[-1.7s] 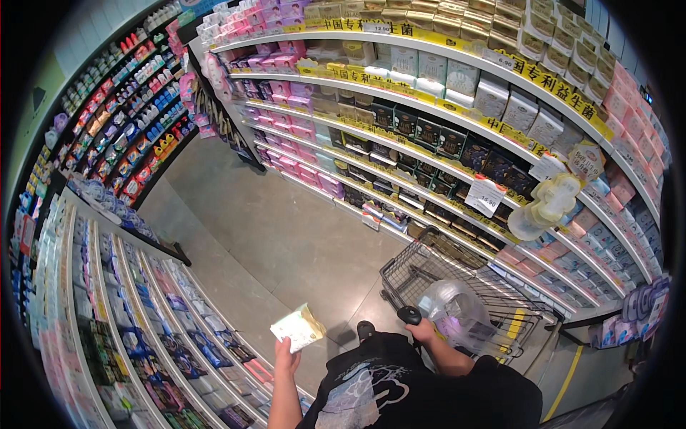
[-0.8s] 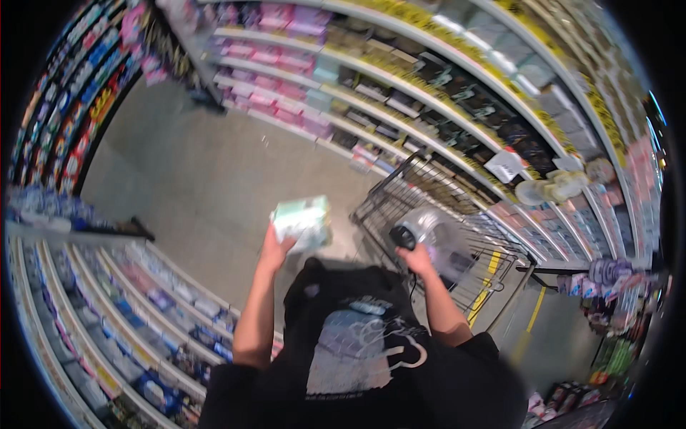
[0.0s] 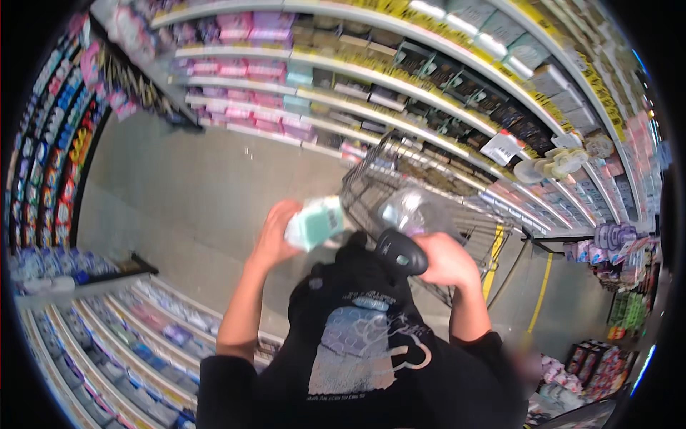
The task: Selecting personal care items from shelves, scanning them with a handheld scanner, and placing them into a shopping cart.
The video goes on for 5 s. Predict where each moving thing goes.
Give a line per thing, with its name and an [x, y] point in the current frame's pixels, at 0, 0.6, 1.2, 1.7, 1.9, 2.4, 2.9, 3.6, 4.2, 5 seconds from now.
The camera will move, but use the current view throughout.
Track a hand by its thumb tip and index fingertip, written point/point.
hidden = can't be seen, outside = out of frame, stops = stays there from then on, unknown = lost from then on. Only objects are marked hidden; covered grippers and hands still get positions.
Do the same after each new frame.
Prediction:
mint-green and white sanitary pad pack: [316, 223] [358, 180] [425, 3] outside stops
gold and white sanitary pad pack: hidden hidden hidden hidden hidden hidden hidden hidden [409, 206] [398, 112]
black handheld barcode scanner: [401, 252] [421, 215] [419, 209] [413, 217] [414, 218] [419, 228] [404, 227] [410, 286] [414, 282] [429, 209]
translucent plastic bag: [418, 214] [418, 214] [418, 214] [418, 214] [418, 214] [418, 214] [418, 214] [398, 229] [416, 215] [416, 215]
left hand: [305, 242]/[299, 210] [331, 202]/[340, 163] [390, 21]/outside [423, 10]/outside [423, 8]/outside [391, 109]/[396, 92] [364, 207]/[367, 197] [396, 208]/[394, 192] [409, 203]/[406, 191] [383, 127]/[380, 87]
right hand: [411, 271]/[411, 255] [431, 232]/[426, 216] [418, 226]/[420, 211] [403, 229]/[409, 222] [405, 231]/[411, 224] [414, 241]/[419, 232] [404, 239]/[405, 237] [407, 293]/[409, 287] [409, 288]/[413, 280] [415, 222]/[422, 203]

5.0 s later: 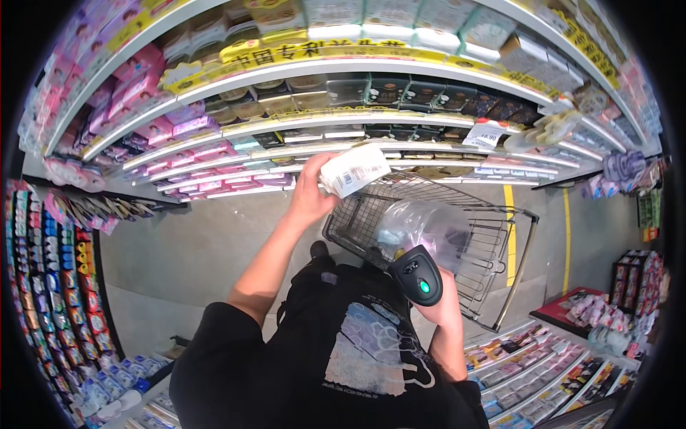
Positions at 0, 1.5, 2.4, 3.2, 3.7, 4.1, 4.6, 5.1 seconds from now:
gold and white sanitary pad pack: [355, 169] [283, 161] [290, 149] [300, 147] [288, 137] [207, 69] [217, 47] [234, 28]
black handheld barcode scanner: [417, 276] [394, 247] [405, 245] [408, 243] [408, 241] [425, 240] [437, 241] [436, 235]
left hand: [345, 190]/[322, 153] [302, 178]/[269, 182] [303, 161]/[276, 167] [308, 162]/[284, 166] [298, 154]/[264, 151] [209, 84]/[191, 89] [206, 59]/[211, 58] [234, 35]/[216, 39]
right hand: [405, 293]/[408, 272] [382, 267]/[373, 265] [394, 262]/[387, 266] [394, 261]/[386, 265] [394, 258]/[386, 261] [410, 254]/[400, 256] [426, 250]/[412, 253] [425, 247]/[411, 251]

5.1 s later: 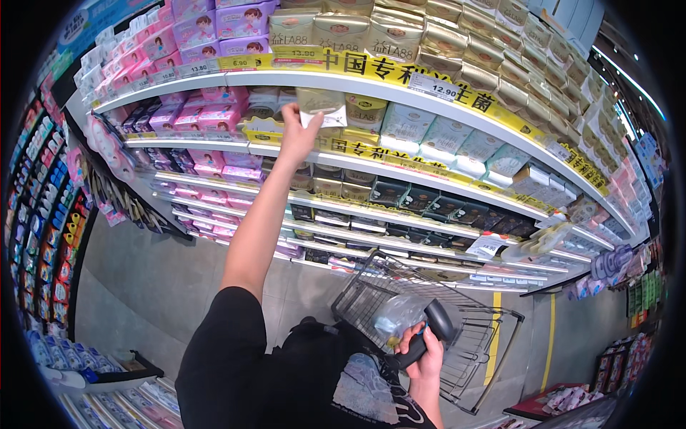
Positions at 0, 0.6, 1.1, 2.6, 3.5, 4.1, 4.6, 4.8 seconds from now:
light blue sanitary pad pack: hidden hidden hidden [382, 320] [374, 330] [427, 327] [426, 320] [405, 315]
black handheld barcode scanner: [438, 321] [442, 319] [452, 336] [422, 404] [410, 410] [428, 386] [429, 375] [417, 384]
translucent plastic bag: [404, 319] [404, 319] [404, 319] [404, 319] [378, 336] [413, 329] [426, 316] [426, 316]
left hand: [320, 114]/[301, 108] [331, 109]/[311, 98] [325, 130]/[305, 104] [401, 342]/[408, 329] [359, 339]/[354, 330] [407, 319]/[411, 322] [406, 300]/[428, 312] [390, 296]/[406, 308]
right hand: [428, 330]/[416, 332] [433, 327]/[420, 329] [442, 342]/[431, 341] [416, 404]/[419, 403] [403, 410]/[406, 409] [418, 387]/[424, 383] [416, 379]/[424, 372] [401, 387]/[407, 382]

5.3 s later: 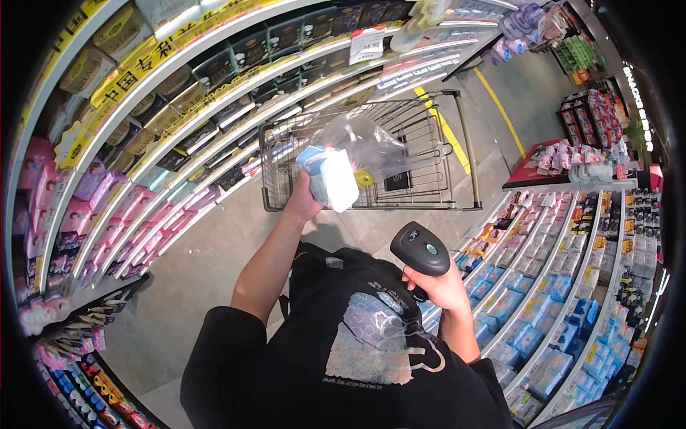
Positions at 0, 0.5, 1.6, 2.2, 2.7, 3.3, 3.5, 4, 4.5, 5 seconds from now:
light blue sanitary pad pack: [329, 177] [460, 198] [538, 146] [540, 96] [500, 29] outside outside outside outside outside
black handheld barcode scanner: [420, 249] [491, 279] [541, 166] [551, 122] [542, 110] [529, 78] [527, 72] stops
left hand: [299, 170]/[332, 149] [433, 179]/[439, 161] [522, 161]/[526, 144] [530, 99]/[517, 75] [491, 32]/[476, 22] outside outside outside outside outside
right hand: [407, 272]/[409, 262] [480, 292]/[485, 284] [537, 171]/[529, 160] [551, 128]/[539, 109] [539, 113]/[531, 104] [526, 81]/[518, 76] [524, 75]/[516, 70] stops

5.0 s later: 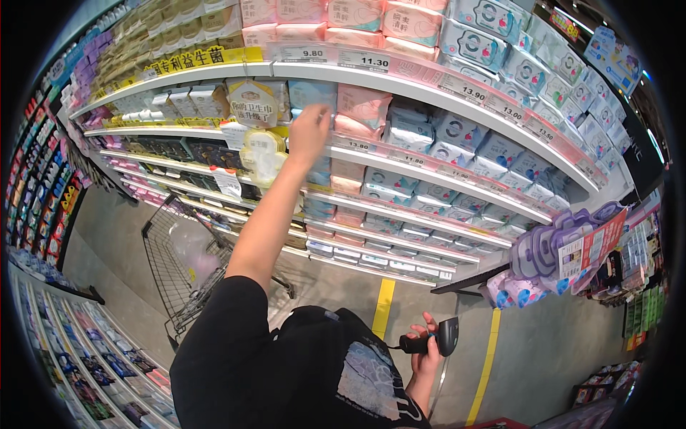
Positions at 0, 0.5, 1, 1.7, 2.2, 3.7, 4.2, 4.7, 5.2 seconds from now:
pink-purple sanitary pad pack: [204, 263] [204, 263] [204, 263] [204, 263] [204, 263] [204, 263] [223, 271] [171, 263] [173, 260]
black handheld barcode scanner: [446, 336] [447, 336] [448, 337] [426, 321] [393, 295] [310, 345] [306, 341] [293, 314] [276, 286]
translucent plastic bag: [194, 250] [194, 250] [194, 250] [194, 250] [194, 250] [202, 273] [223, 276] [187, 254] [187, 254]
left hand: [329, 114]/[324, 107] [328, 104]/[327, 78] [379, 110]/[371, 85] [373, 393]/[456, 346] [219, 383]/[309, 378] [208, 290]/[204, 279] [241, 285]/[234, 276] [182, 278]/[181, 268] [174, 273]/[174, 261]
right hand: [431, 337]/[431, 326] [433, 338]/[432, 325] [433, 339]/[432, 327] [412, 326]/[406, 312] [372, 316]/[367, 301] [297, 358]/[299, 349] [294, 353]/[299, 342] [284, 325]/[284, 313] [267, 302]/[267, 292]

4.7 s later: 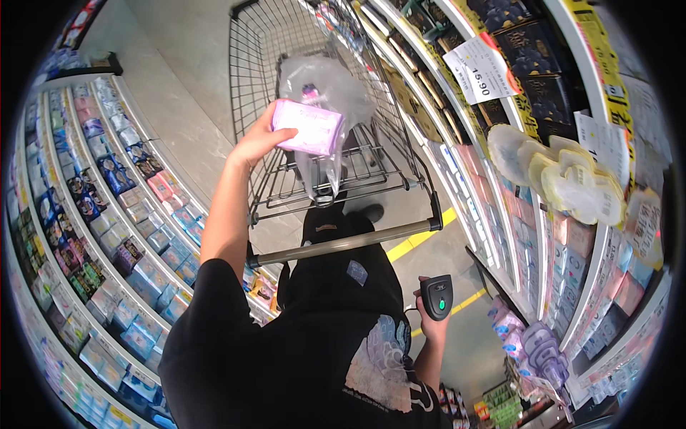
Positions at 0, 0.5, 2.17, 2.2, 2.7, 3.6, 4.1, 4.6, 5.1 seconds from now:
pink-purple sanitary pad pack: [307, 128] [377, 217] [235, 124] [233, 123] [185, 107] [117, 82] [100, 50] [97, 33] [97, 23]
black handheld barcode scanner: [436, 297] [455, 280] [417, 153] [415, 148] [350, 55] [238, 15] outside outside outside
metal wire shopping cart: [327, 129] [327, 129] [278, 74] [281, 71] [226, 43] [151, 32] [142, 6] outside outside
translucent plastic bag: [324, 102] [324, 102] [276, 80] [283, 76] [240, 40] [160, 28] [148, 3] outside outside
left hand: [295, 133]/[291, 104] [332, 187]/[323, 135] [256, 123]/[234, 118] [254, 121]/[232, 116] [201, 114]/[184, 120] [149, 92]/[130, 103] [117, 57]/[106, 66] [109, 40]/[102, 47] [102, 36]/[98, 40]
right hand: [418, 297]/[424, 281] [433, 286]/[441, 276] [400, 163]/[406, 157] [399, 158]/[404, 152] [340, 72]/[342, 72] [233, 28]/[244, 31] [197, 9]/[207, 7] outside outside

